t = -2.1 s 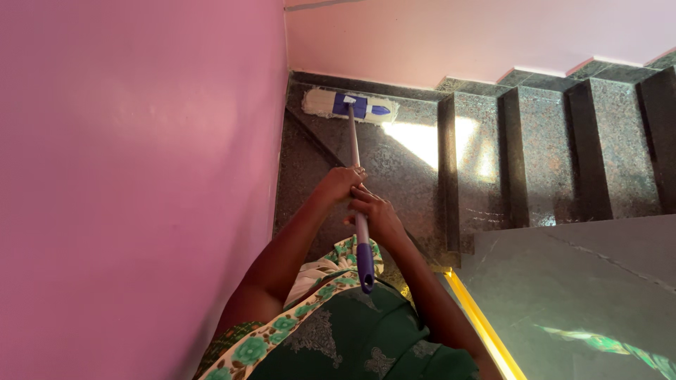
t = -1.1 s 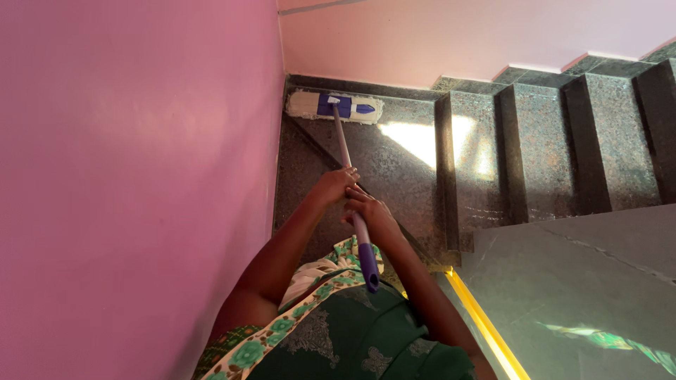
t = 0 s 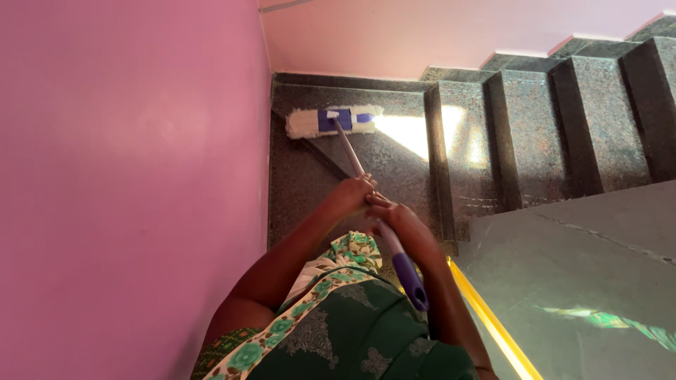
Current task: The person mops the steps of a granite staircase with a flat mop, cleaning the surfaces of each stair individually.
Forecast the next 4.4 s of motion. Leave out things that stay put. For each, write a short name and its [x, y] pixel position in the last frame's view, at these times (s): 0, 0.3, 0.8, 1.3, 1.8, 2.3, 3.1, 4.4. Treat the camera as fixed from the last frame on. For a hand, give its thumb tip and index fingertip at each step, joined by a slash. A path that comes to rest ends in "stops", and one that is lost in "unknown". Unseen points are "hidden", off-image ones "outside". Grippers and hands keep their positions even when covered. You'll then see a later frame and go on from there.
flat mop with white pad and blue-tipped handle: [352, 155] [361, 158] [372, 152] [395, 159] [408, 147] [429, 156] [437, 166] [427, 166]
left hand: [372, 195]/[373, 185] [381, 203]/[380, 194] [387, 198]/[389, 186] [404, 206]/[404, 196] [415, 196]/[417, 180] [435, 202]/[434, 192] [435, 220]/[436, 201] [432, 219]/[431, 202]
right hand: [374, 229]/[367, 218] [382, 231]/[374, 221] [389, 227]/[378, 218] [413, 229]/[400, 223] [428, 218]/[420, 212] [455, 226]/[449, 220] [460, 239]/[452, 232] [451, 239]/[442, 231]

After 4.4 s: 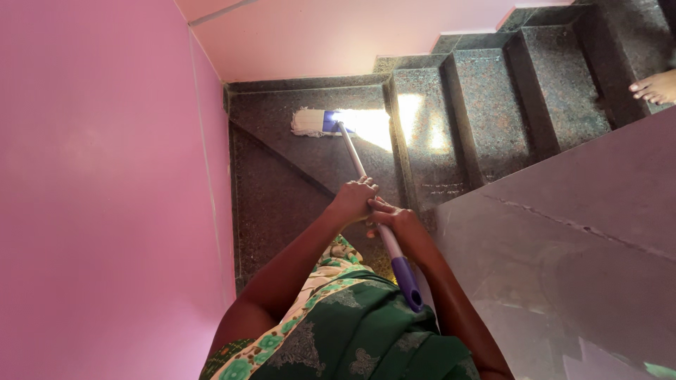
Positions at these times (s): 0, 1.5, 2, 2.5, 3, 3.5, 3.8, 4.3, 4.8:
flat mop with white pad and blue-tipped handle: [356, 158] [302, 141] [279, 146] [272, 143] [261, 148] [265, 146] [261, 145] [249, 142] [236, 134]
left hand: [374, 211]/[372, 194] [320, 186]/[322, 175] [306, 191]/[305, 184] [299, 187]/[300, 176] [290, 191]/[289, 184] [290, 192]/[292, 180] [281, 194]/[284, 184] [268, 182]/[274, 174] [253, 166]/[261, 159]
right hand: [380, 230]/[370, 223] [304, 217]/[306, 206] [286, 220]/[286, 210] [280, 217]/[280, 209] [263, 224]/[269, 212] [273, 223]/[275, 212] [261, 225]/[263, 214] [231, 214]/[237, 204] [216, 190]/[220, 183]

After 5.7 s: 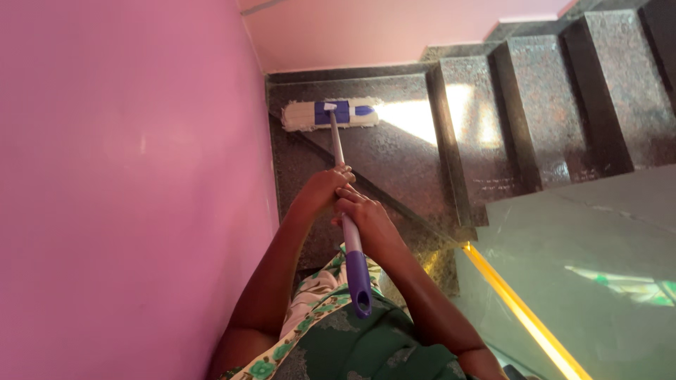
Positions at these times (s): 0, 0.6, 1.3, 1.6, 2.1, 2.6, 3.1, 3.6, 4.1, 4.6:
flat mop with white pad and blue-tipped handle: [337, 148] [349, 142] [357, 147] [366, 163] [397, 195] [393, 182] [407, 202] [416, 199] [421, 198] [417, 205]
left hand: [346, 187]/[352, 177] [361, 195]/[361, 181] [374, 203]/[371, 187] [383, 211]/[384, 196] [415, 239]/[414, 227] [398, 222]/[403, 209] [413, 238]/[416, 223] [420, 245]/[422, 230] [426, 243]/[427, 228] [416, 253]/[421, 237]
right hand: [333, 221]/[343, 214] [351, 228]/[352, 218] [361, 235]/[365, 228] [380, 247]/[382, 240] [414, 279]/[407, 270] [398, 262]/[394, 252] [413, 279]/[408, 268] [428, 280]/[420, 267] [431, 278]/[423, 266] [418, 291]/[413, 279]

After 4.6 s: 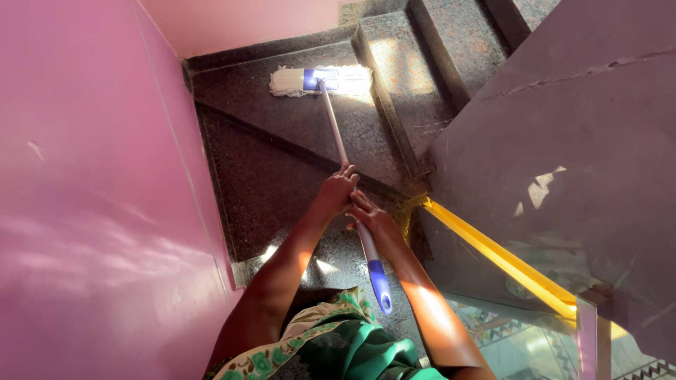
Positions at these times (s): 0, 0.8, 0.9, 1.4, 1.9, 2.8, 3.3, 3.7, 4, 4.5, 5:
flat mop with white pad and blue-tipped handle: [337, 135] [328, 141] [327, 141] [326, 167] [323, 198] [316, 182] [316, 173] [312, 191] [302, 221] [311, 238] [319, 237]
left hand: [354, 195]/[356, 176] [343, 195]/[349, 179] [341, 192]/[347, 178] [347, 217]/[351, 205] [353, 258]/[357, 239] [352, 229]/[350, 220] [353, 215]/[352, 207] [361, 228]/[363, 215] [370, 249]/[365, 245] [389, 242]/[385, 242] [394, 244]/[389, 241]
right hand: [354, 224]/[344, 211] [334, 231]/[333, 212] [333, 230]/[330, 211] [340, 258]/[335, 239] [326, 305]/[329, 285] [347, 266]/[337, 257] [358, 252]/[347, 248] [374, 264]/[362, 265] [388, 298]/[372, 294] [428, 264]/[420, 268] [436, 265]/[418, 256]

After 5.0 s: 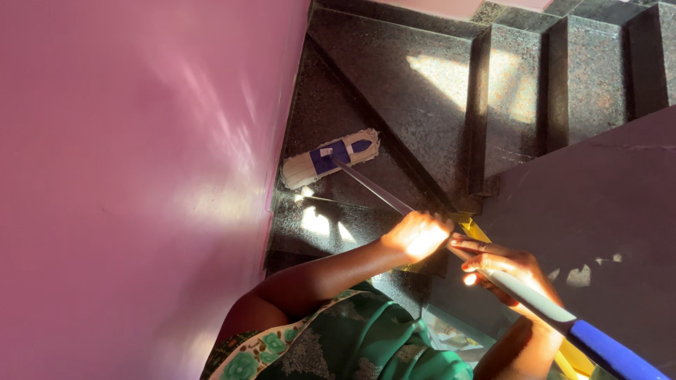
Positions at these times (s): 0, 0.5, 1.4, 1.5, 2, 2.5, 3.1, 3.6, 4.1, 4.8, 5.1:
flat mop with white pad and blue-tipped handle: [379, 191] [379, 177] [404, 141] [404, 136] [405, 95] [395, 82] [373, 74] [361, 60] [355, 61] [365, 68] [370, 69]
left hand: [441, 231]/[438, 226] [414, 235]/[413, 230] [418, 207]/[419, 202] [416, 192]/[416, 187] [402, 140]/[409, 143] [392, 130]/[397, 124] [379, 126]/[377, 124] [364, 111]/[368, 106] [364, 113]/[365, 109] [370, 131]/[368, 130] [374, 126]/[370, 126]
right hand: [482, 262]/[465, 248] [432, 274]/[432, 268] [412, 245]/[415, 233] [412, 216]/[408, 201] [388, 167]/[388, 154] [374, 151]/[384, 134] [352, 143]/[364, 125] [341, 133]/[348, 115] [333, 135]/[346, 116] [343, 150]/[354, 137] [344, 143]/[355, 131]

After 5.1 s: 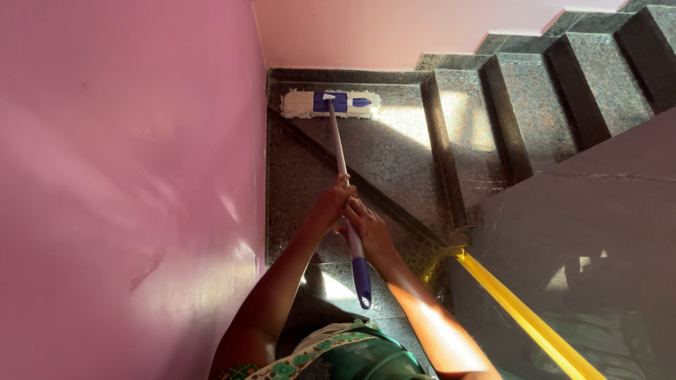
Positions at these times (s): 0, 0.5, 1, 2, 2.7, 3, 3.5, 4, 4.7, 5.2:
flat mop with white pad and blue-tipped handle: [339, 149] [347, 150] [362, 159] [387, 162] [395, 158] [403, 160] [410, 143] [415, 159] [419, 190] [415, 180]
left hand: [354, 196]/[350, 196] [359, 202]/[358, 199] [375, 210]/[370, 209] [399, 216]/[395, 214] [399, 218]/[402, 209] [406, 218]/[407, 211] [412, 199]/[417, 188] [416, 219]/[419, 205] [414, 254]/[417, 240] [410, 237]/[415, 225]
right hand: [332, 228]/[339, 212] [345, 233]/[352, 218] [363, 239]/[367, 228] [393, 242]/[393, 233] [398, 239]/[395, 229] [405, 238]/[402, 229] [418, 215]/[412, 206] [418, 231]/[417, 222] [425, 271]/[424, 261] [412, 258]/[412, 246]

